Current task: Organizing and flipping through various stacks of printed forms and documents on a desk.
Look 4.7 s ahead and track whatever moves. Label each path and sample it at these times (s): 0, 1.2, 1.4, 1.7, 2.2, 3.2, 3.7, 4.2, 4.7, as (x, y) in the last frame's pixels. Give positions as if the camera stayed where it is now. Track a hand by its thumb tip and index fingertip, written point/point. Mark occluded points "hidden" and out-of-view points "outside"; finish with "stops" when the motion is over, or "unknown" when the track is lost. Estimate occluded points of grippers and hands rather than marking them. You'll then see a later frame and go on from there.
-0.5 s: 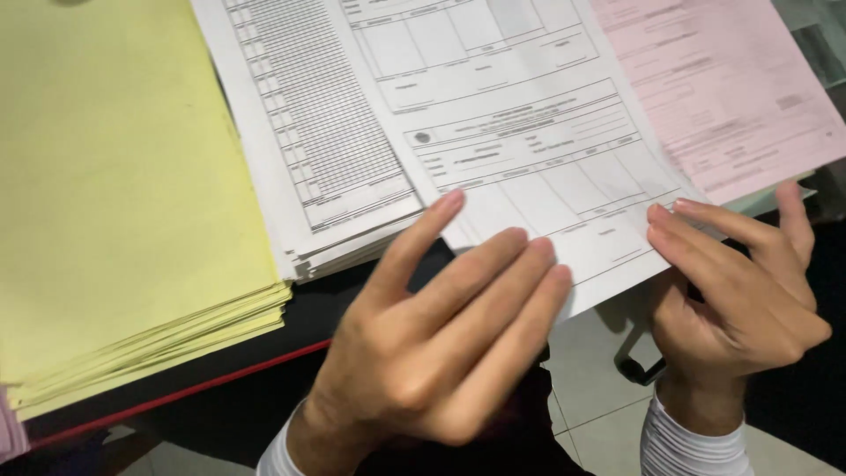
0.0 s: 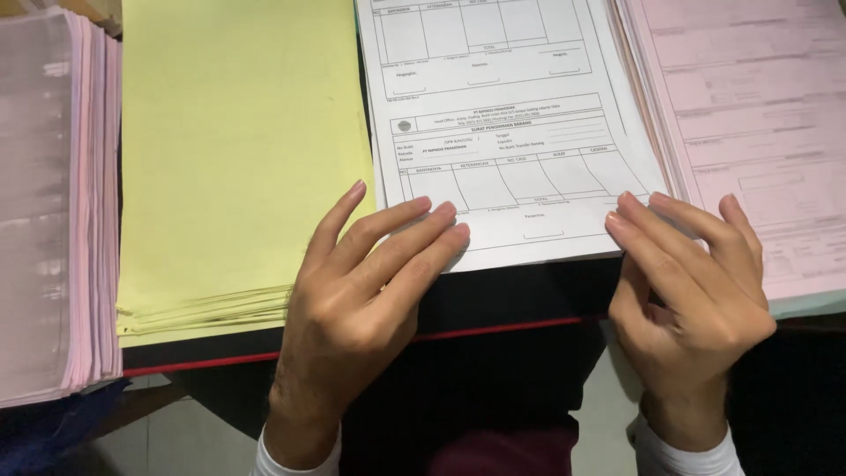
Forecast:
white printed form sheet: (492, 98) (420, 68) (421, 68) (420, 67) (421, 69) (423, 76) (422, 78) (430, 71) (413, 88)
left hand: (438, 243)/(461, 233) (393, 247)/(402, 211) (387, 249)/(399, 213) (416, 261)/(396, 207) (445, 238)/(444, 183) (459, 152)/(464, 80) (443, 125)/(458, 67) (444, 99)/(413, 19) (436, 103)/(410, 22)
right hand: (650, 238)/(611, 223) (500, 215)/(492, 191) (487, 215)/(484, 193) (472, 219)/(475, 187) (464, 229)/(468, 190) (451, 212)/(461, 173) (431, 208)/(452, 118) (468, 272)/(478, 184) (431, 98)/(431, 29)

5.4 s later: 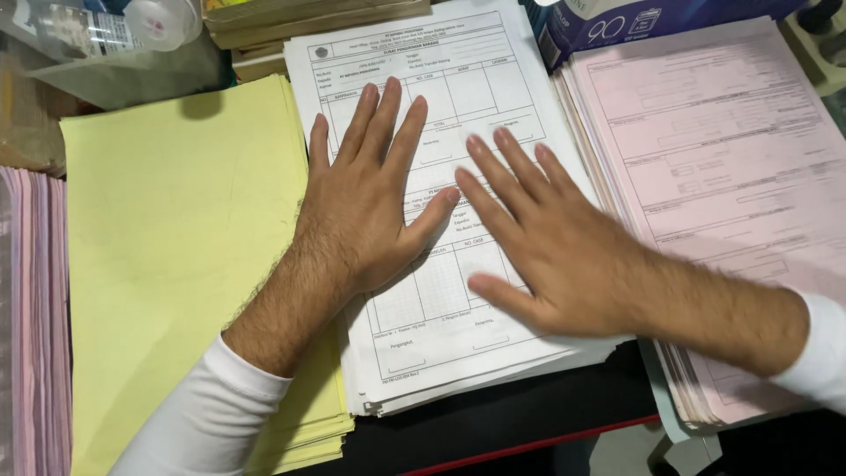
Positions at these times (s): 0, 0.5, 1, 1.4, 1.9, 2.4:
pink printed form sheet: (720, 189) (720, 189) (720, 189) (720, 189) (720, 189) (708, 220)
left hand: (454, 194)/(422, 100) (477, 308)/(440, 206) (463, 369)/(460, 284) (522, 309)/(475, 267) (726, 362)/(746, 305) (807, 454)/outside
right hand: (465, 278)/(459, 165) (476, 307)/(465, 200) (506, 404)/(489, 286) outside outside outside

